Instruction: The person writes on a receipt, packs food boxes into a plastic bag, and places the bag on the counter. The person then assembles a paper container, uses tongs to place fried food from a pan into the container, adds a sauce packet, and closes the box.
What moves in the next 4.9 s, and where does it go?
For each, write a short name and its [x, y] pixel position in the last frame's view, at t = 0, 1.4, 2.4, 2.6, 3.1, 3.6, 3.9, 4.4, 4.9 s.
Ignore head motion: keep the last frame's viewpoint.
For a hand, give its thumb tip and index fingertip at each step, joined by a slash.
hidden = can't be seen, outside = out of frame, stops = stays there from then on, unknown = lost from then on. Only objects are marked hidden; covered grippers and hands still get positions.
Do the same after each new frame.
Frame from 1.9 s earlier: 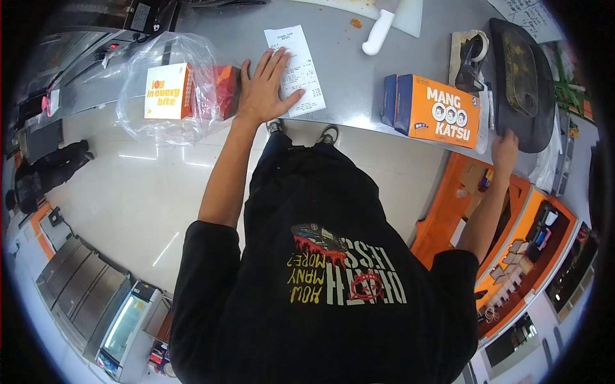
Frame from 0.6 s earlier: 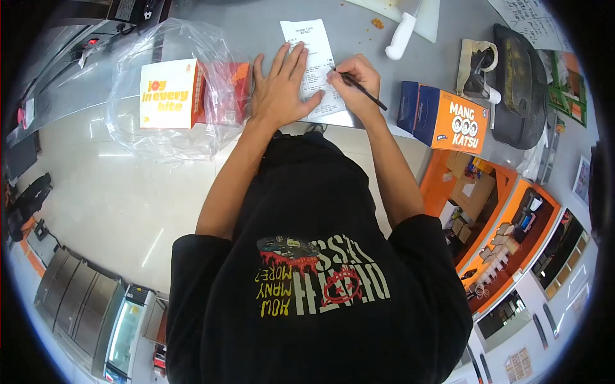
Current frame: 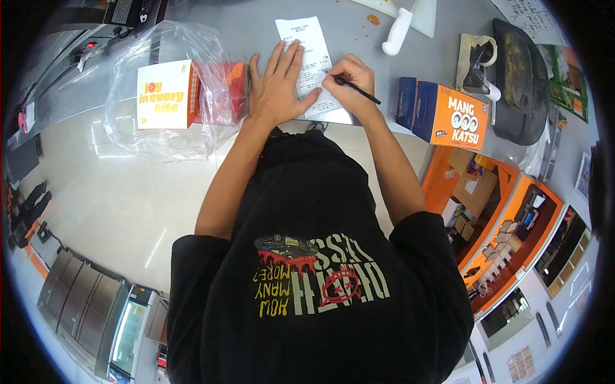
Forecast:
black pen: [353, 87] [355, 92] [357, 101] [353, 100] [374, 101] [359, 98] [356, 99] [320, 34] [339, 23]
left hand: [316, 90]/[300, 48] [316, 89]/[300, 48] [320, 95]/[299, 47] [319, 96]/[300, 48] [318, 97]/[300, 49] [324, 93]/[310, 42] [324, 93]/[310, 41] [327, 84]/[306, 41] [319, 81]/[306, 49]
right hand: [327, 79]/[332, 75] [328, 84]/[332, 83] [330, 92]/[335, 90] [327, 94]/[332, 91] [344, 78]/[348, 79] [333, 87]/[338, 85] [333, 86]/[339, 86] [333, 53]/[346, 52] [345, 47]/[353, 42]

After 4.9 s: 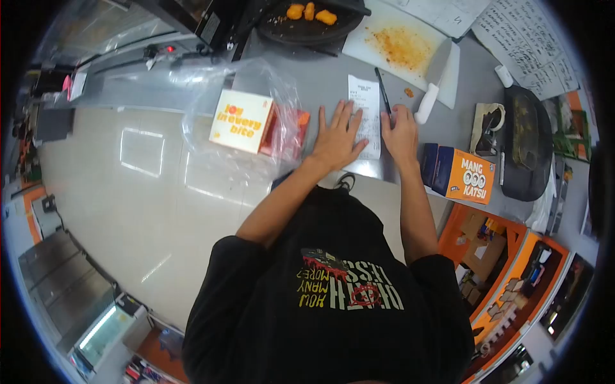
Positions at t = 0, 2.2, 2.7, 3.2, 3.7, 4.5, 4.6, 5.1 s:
small clear plastic packet: hidden hidden hidden [546, 132] [558, 148] [570, 197] [560, 205] [476, 261]
left hand: [364, 140]/[357, 112] [568, 141]/[573, 130] [559, 200]/[559, 194] [557, 200]/[556, 195] [559, 174]/[561, 166] [568, 201]/[568, 188] [558, 212]/[558, 200] [454, 290]/[451, 276]
right hand: [387, 115]/[393, 111] [560, 215]/[560, 214] [559, 175]/[559, 172] [548, 134]/[547, 132] [558, 151]/[558, 152] [568, 197]/[569, 194] [559, 208]/[562, 203] [481, 258]/[484, 256]

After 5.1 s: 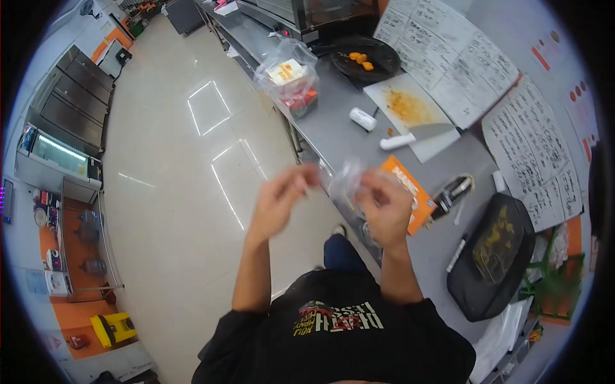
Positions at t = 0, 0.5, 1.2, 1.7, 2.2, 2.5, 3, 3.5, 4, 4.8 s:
clear plastic bag with food boxes: [290, 81] [283, 80] [284, 71] [290, 67] [290, 87] [294, 97] [294, 98] [289, 109] [290, 75] [264, 77]
left hand: [308, 175]/[314, 168] [262, 47]/[271, 33] [260, 21]/[264, 21] [284, 51]/[295, 43] [275, 63]/[291, 45] [286, 92]/[307, 81] [284, 89]/[303, 91] [285, 63]/[297, 58] [298, 46]/[308, 35] [265, 37]/[260, 31]
right hand: [357, 192]/[358, 177] [283, 51]/[282, 48] [270, 63]/[284, 67] [256, 34]/[262, 23] [279, 69]/[287, 65] [274, 64]/[279, 62] [260, 57]/[269, 58] [333, 96]/[323, 96] [328, 81]/[319, 68] [300, 60]/[290, 59]

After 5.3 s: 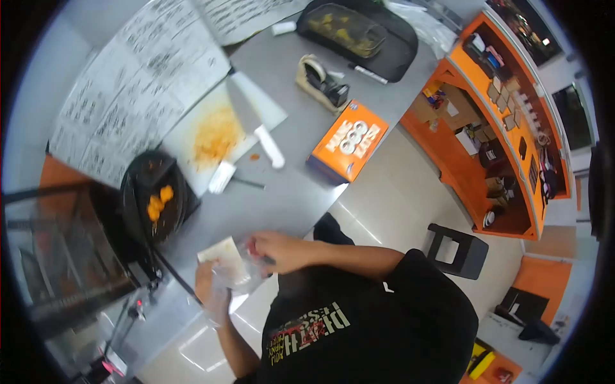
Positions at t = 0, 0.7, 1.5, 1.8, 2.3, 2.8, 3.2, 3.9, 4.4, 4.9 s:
clear plastic bag with food boxes: [234, 263] [244, 225] [231, 239] [226, 239] [222, 239] stops
left hand: [218, 269]/[214, 268] [226, 242]/[222, 241] [227, 247]/[221, 245] [220, 246]/[218, 244] [227, 258]/[224, 246] [232, 261]/[224, 247] [223, 255]/[214, 246] [230, 256]/[223, 245] stops
right hand: [264, 270]/[260, 256] [340, 79]/[339, 80] [346, 32]/[348, 33] [269, 151]/[261, 150] [233, 236]/[230, 236] [229, 239]/[219, 228] [229, 246]/[225, 240] [234, 244]/[233, 235] stops

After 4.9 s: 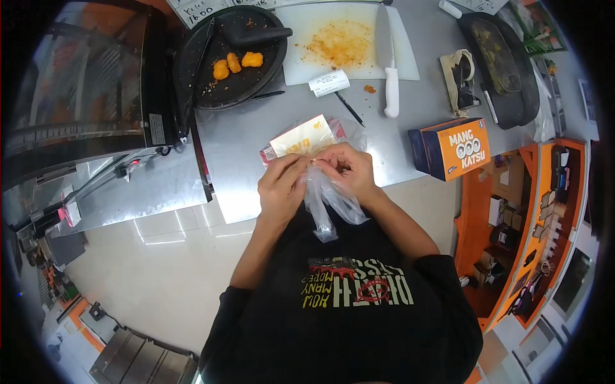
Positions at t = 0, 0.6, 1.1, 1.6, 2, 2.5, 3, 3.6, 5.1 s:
white paper receipt: [329, 83] [329, 83] [329, 83] [329, 83] [329, 83] [329, 83] [329, 83] [303, 64] [309, 169]
clear plastic bag with food boxes: [307, 147] [308, 147] [315, 151] [322, 152] [329, 150] [345, 143] [352, 142] [332, 149] [335, 146]
left hand: [301, 175]/[306, 155] [307, 164]/[307, 154] [299, 160]/[301, 151] [304, 162]/[292, 138] [309, 156]/[298, 169] [329, 165]/[298, 164] [329, 182]/[294, 182] [338, 171]/[313, 153] [303, 177]/[297, 155]
right hand: [317, 163]/[322, 156] [319, 161]/[316, 154] [362, 134]/[359, 129] [387, 171]/[387, 147] [519, 130]/[515, 125] [517, 126]/[515, 124] [510, 108]/[507, 97] [308, 62]/[315, 63] [340, 186]/[329, 172]

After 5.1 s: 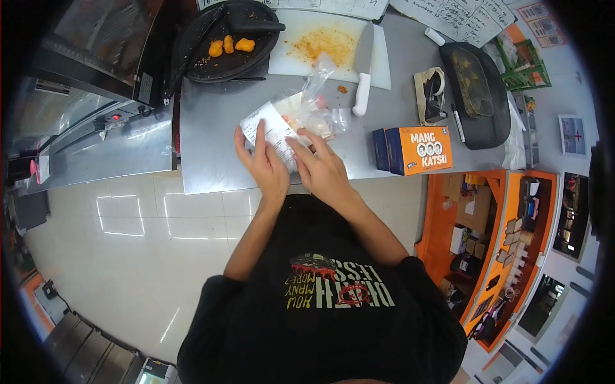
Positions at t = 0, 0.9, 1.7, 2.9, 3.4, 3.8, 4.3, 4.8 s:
white paper receipt: [273, 135] [264, 149] [288, 130] [281, 127] [272, 129] [270, 126] [273, 121] [275, 125]
left hand: [267, 145]/[264, 123] [263, 157]/[248, 144] [281, 129]/[277, 112] [287, 136]/[285, 110] [285, 141]/[281, 116] [285, 140]/[281, 117] [292, 146]/[293, 112] [295, 146]/[295, 113]
right hand: [299, 158]/[291, 141] [296, 171]/[286, 150] [402, 141]/[405, 128] [446, 119]/[444, 118] [299, 140]/[297, 134] [340, 125]/[354, 117] [440, 106]/[441, 111] [444, 119]/[443, 125]

